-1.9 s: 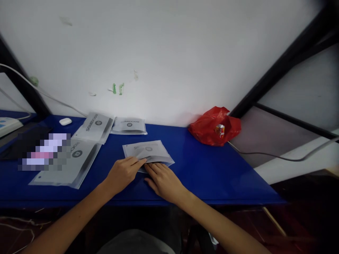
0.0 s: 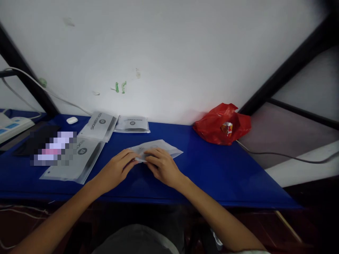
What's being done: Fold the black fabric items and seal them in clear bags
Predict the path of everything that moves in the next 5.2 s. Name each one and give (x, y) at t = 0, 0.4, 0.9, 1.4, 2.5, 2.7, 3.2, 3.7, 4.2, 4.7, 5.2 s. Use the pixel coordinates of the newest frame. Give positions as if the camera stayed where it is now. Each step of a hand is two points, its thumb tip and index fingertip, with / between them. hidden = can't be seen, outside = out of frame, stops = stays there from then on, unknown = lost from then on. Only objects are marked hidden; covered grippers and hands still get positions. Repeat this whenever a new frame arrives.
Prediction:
frosted logo zip bag with dark contents: (156, 150) (153, 149) (148, 149) (143, 147) (145, 146) (147, 146) (148, 153) (145, 151) (143, 152) (136, 155) (95, 126)
left hand: (136, 161)/(141, 160) (133, 161)/(138, 161) (133, 159)/(138, 162) (128, 157)/(133, 161) (133, 158)/(134, 157) (140, 152)/(141, 142) (138, 154)/(139, 146) (134, 149)/(132, 141) (128, 150)/(126, 144) (113, 152)/(116, 154) (78, 134)/(81, 135)
right hand: (147, 162)/(143, 163) (146, 162)/(142, 163) (140, 162)/(137, 161) (146, 161)/(141, 161) (166, 159)/(164, 157) (167, 152)/(164, 146) (168, 152)/(166, 146) (166, 150)/(166, 151) (166, 149)/(165, 151) (162, 146)/(161, 148) (128, 114)/(126, 115)

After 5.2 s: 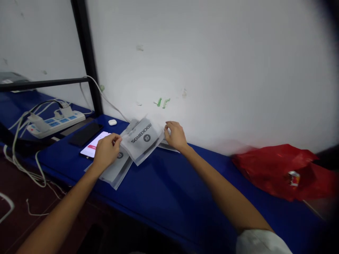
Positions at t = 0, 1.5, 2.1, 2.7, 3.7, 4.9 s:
frosted logo zip bag with dark contents: (142, 139) (139, 131) (139, 131) (139, 129) (154, 135) (154, 135)
frosted logo zip bag: (167, 145) (161, 139) (164, 139) (168, 155) (178, 162) (176, 162)
left hand: (121, 139)/(122, 141) (143, 130)/(139, 122) (144, 129)/(141, 121) (155, 138)/(154, 131) (171, 169)/(175, 171) (195, 183)/(192, 182)
right hand: (166, 130)/(163, 131) (164, 143)/(165, 135) (171, 150)/(167, 147) (181, 169)/(179, 170) (203, 183)/(199, 179) (203, 186)/(195, 184)

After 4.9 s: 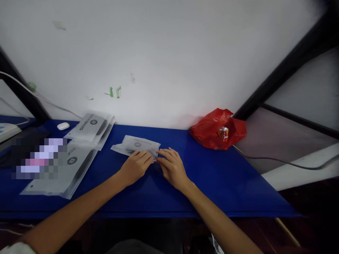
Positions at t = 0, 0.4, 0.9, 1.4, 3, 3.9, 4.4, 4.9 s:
frosted logo zip bag: (137, 147) (138, 147) (138, 150) (137, 150) (144, 169) (116, 154) (93, 148) (94, 153)
black fabric item: hidden (143, 153) (145, 155) (139, 155) (150, 164) (159, 152) (156, 151) (150, 153)
left hand: (152, 160)/(152, 161) (135, 156)/(136, 154) (139, 159)/(141, 159) (122, 160)/(124, 162) (128, 148)/(127, 146) (95, 127)/(100, 131) (119, 151)/(118, 149) (134, 156)/(132, 147)
right hand: (159, 161)/(154, 161) (162, 158)/(156, 159) (153, 161)/(147, 160) (162, 159)/(154, 160) (148, 161)/(146, 153) (167, 153)/(166, 153) (162, 154)/(164, 156) (169, 153)/(170, 145)

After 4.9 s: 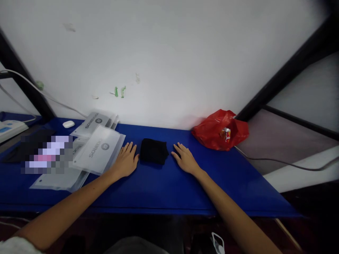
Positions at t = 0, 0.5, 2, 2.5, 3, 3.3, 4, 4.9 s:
black fabric item: (154, 152) (155, 152) (163, 157) (154, 161) (158, 160) (156, 158) (160, 145) (158, 150)
left hand: (138, 154)/(136, 146) (140, 152)/(144, 142) (153, 150)/(154, 149) (152, 167)/(144, 158) (140, 154)/(139, 150) (141, 153)/(139, 155) (141, 136)/(141, 137) (141, 157)/(140, 150)
right hand: (172, 152)/(173, 145) (173, 153)/(173, 145) (176, 151)/(173, 145) (171, 163)/(168, 159) (182, 153)/(177, 150) (174, 155)/(173, 153) (182, 140)/(180, 139) (178, 154)/(169, 148)

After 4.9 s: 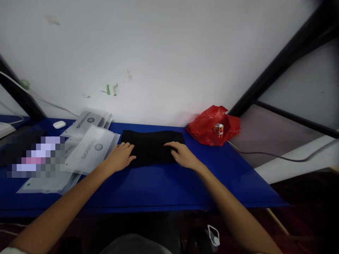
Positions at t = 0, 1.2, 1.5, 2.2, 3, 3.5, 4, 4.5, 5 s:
black fabric item: (152, 147) (151, 152) (151, 153) (151, 153) (150, 153) (149, 152) (149, 157) stops
left hand: (135, 155)/(134, 148) (139, 150)/(134, 140) (139, 150)/(134, 140) (138, 150)/(135, 141) (141, 169)/(140, 162) (122, 173)/(127, 176) (122, 177)/(121, 180) (122, 159)/(123, 154) (121, 175)/(128, 165)
right hand: (172, 151)/(163, 146) (167, 148)/(167, 141) (166, 149)/(167, 141) (166, 149)/(167, 142) (160, 162)/(159, 157) (168, 173)/(162, 170) (168, 174)/(170, 179) (162, 159)/(164, 157) (170, 173)/(164, 163)

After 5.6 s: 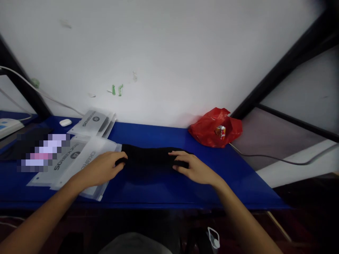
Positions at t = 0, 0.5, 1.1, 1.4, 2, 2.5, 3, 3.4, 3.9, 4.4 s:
black fabric item: (152, 156) (153, 155) (153, 147) (152, 148) (147, 149) (152, 151) (153, 152) (151, 152) (145, 150) (151, 153)
left hand: (124, 163)/(128, 163) (138, 157)/(137, 146) (132, 145)/(129, 136) (133, 146)/(131, 140) (124, 136)/(122, 136) (146, 135)/(143, 134) (145, 147)/(146, 143) (141, 147)/(134, 151) (128, 143)/(127, 139) (148, 150)/(150, 144)
right hand: (174, 166)/(171, 167) (157, 162)/(156, 150) (162, 153)/(160, 145) (167, 148)/(165, 141) (169, 152)/(166, 147) (167, 153)/(164, 149) (158, 155)/(155, 146) (156, 156)/(152, 152) (168, 151)/(164, 147) (167, 155)/(165, 149)

